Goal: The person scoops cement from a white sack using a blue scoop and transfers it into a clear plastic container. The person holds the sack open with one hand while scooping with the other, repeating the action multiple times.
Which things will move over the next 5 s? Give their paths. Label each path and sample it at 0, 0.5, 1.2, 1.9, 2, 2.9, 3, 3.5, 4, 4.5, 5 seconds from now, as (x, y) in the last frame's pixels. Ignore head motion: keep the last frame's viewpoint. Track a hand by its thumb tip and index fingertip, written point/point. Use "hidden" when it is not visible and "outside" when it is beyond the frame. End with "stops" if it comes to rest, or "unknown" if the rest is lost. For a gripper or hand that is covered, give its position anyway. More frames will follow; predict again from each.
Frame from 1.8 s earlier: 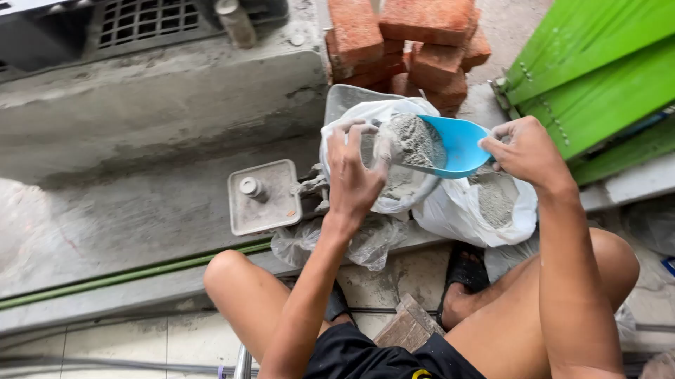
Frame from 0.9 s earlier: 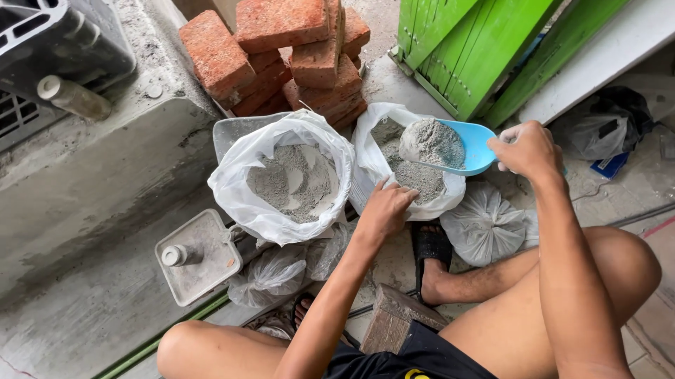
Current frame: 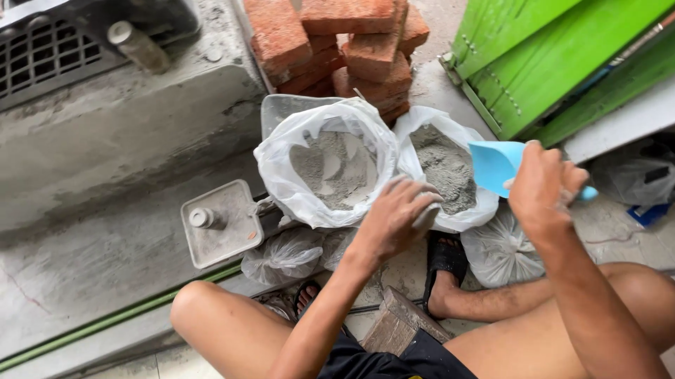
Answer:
blue plastic scoop: (500, 168) (403, 126) (364, 142) (336, 135) (334, 141) (358, 133) (359, 130) (352, 143) (354, 164) (344, 177) (343, 176)
white plastic bag of cement: (327, 164) (327, 164) (345, 166) (339, 168) (338, 167) (354, 160) (353, 163) (346, 162) (339, 152) stops
left hand: (437, 210)/(440, 199) (283, 122)/(292, 89) (320, 116)/(328, 108) (308, 102)/(316, 104) (303, 98)/(311, 101) (353, 85)/(358, 74) (351, 88)/(357, 80) (349, 86)/(342, 86) (305, 158)/(283, 153) (304, 161)/(296, 158) (299, 168)/(295, 165)
right hand: (518, 181)/(529, 163) (435, 151)/(456, 125) (389, 154)/(391, 139) (365, 136)/(356, 124) (361, 140)/(351, 130) (386, 122)/(396, 134) (390, 122)/(399, 133) (378, 134)/(379, 136) (370, 152)/(387, 141) (360, 174)/(372, 172) (358, 168)/(372, 166)

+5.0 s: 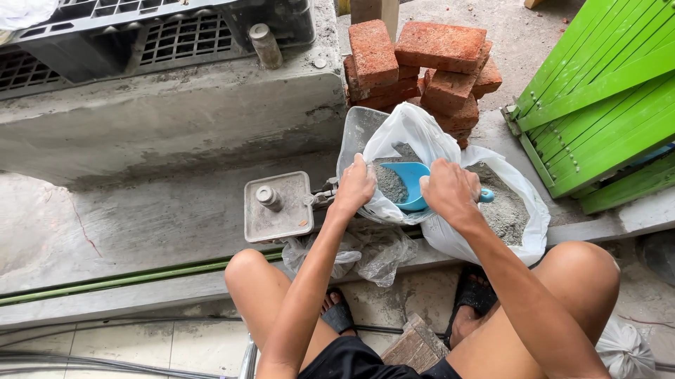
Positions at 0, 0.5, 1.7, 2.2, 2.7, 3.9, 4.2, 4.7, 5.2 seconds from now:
blue plastic scoop: (408, 185) (407, 183) (409, 180) (411, 175) (427, 163) (429, 158) (429, 155) (430, 155) (433, 150)
left hand: (370, 170)/(365, 168) (369, 169)/(365, 169) (379, 169)/(371, 160) (379, 158)/(367, 149) (350, 159)/(344, 163) (362, 148)/(350, 153) (355, 152)/(342, 152) (371, 156)/(347, 151) (356, 145)/(349, 155)
right hand: (425, 180)/(437, 182) (426, 177)/(435, 182) (431, 175)/(436, 176) (435, 171)/(437, 167) (454, 155)/(455, 153) (453, 140)/(463, 142) (456, 140)/(466, 142) (458, 139)/(472, 149) (463, 137)/(473, 144)

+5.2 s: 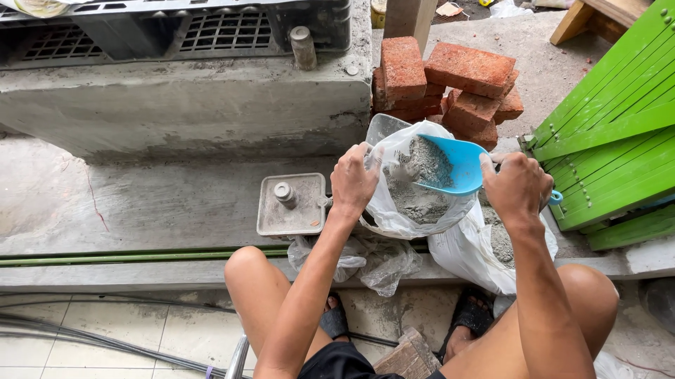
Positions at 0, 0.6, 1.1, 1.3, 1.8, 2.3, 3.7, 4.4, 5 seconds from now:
blue plastic scoop: (454, 165) (456, 165) (456, 167) (457, 169) (462, 170) (460, 171) (455, 175) (454, 179) (442, 190)
left hand: (381, 150)/(372, 159) (375, 148)/(366, 161) (372, 141)/(363, 155) (371, 139)/(363, 152) (374, 131)/(368, 145) (374, 135)/(367, 149) (379, 140)/(375, 145) (397, 153)/(372, 126) (393, 151)/(394, 143)
right hand: (485, 156)/(494, 164) (483, 157)/(490, 164) (483, 158)/(490, 162) (486, 160)/(492, 162) (490, 161)/(498, 163) (486, 161)/(497, 165) (483, 168)/(492, 172) (486, 168)/(493, 170) (472, 179)/(478, 193)

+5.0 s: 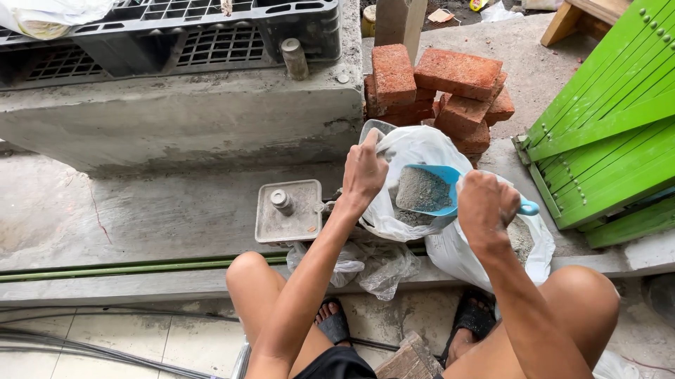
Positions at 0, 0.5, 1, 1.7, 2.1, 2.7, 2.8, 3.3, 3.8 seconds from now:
blue plastic scoop: (436, 191) (430, 196) (432, 194) (427, 197) stops
left hand: (385, 154)/(386, 146) (387, 167)/(373, 159) (391, 197)/(386, 187) (396, 192)/(387, 186) (396, 184)/(390, 190) (401, 183)/(390, 184) (397, 182)/(387, 181) (395, 183)/(383, 183) (403, 176)/(379, 175)
right hand: (464, 179)/(471, 192) (459, 181)/(466, 186) (448, 163)/(444, 169) (456, 180)/(458, 186) (444, 194)/(454, 196) (444, 194)/(449, 194) stops

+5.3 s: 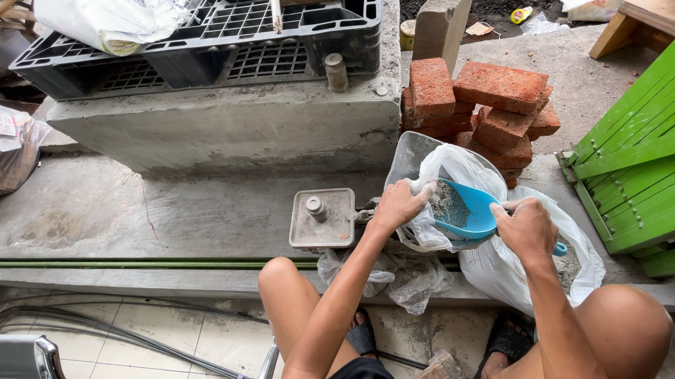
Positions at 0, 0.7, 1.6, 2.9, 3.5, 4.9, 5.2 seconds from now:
blue plastic scoop: (467, 210) (470, 209) (485, 194) (484, 196) (473, 196) stops
left hand: (433, 184)/(415, 197) (440, 183)/(424, 184) (394, 159)/(394, 170) (413, 167)/(399, 173) (406, 179)/(408, 159) (415, 157)/(422, 147) (415, 158)/(422, 150)
right hand: (494, 206)/(496, 208) (498, 205)/(498, 203) (521, 194)/(529, 196) (520, 198)/(525, 220) (505, 192)/(516, 204) (504, 177)/(510, 180) (506, 179)/(513, 183)

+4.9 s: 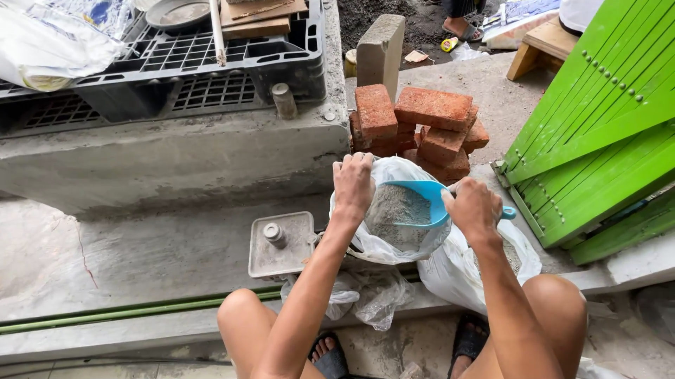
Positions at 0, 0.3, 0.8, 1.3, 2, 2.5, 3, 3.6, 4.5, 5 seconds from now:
blue plastic scoop: (422, 204) (424, 207) (422, 207) (421, 209) (421, 207) (413, 216) (403, 221) (416, 209) (433, 197) (431, 194)
left hand: (364, 179)/(370, 169) (365, 179)/(370, 171) (368, 181)/(372, 174) (375, 184)/(385, 168) (381, 177)/(385, 172) (361, 190)/(351, 176) (362, 193)/(360, 189) (361, 178)/(356, 180) (368, 209)/(354, 217) (344, 220)/(339, 207)
right hand: (445, 191)/(450, 193) (446, 193)/(453, 196) (447, 194)/(456, 198) (446, 194)/(459, 201) (444, 196)/(459, 203) (437, 203)/(447, 211) (426, 215)/(430, 215) (444, 204)/(445, 202) (460, 185)/(471, 180) (457, 183)/(468, 176)

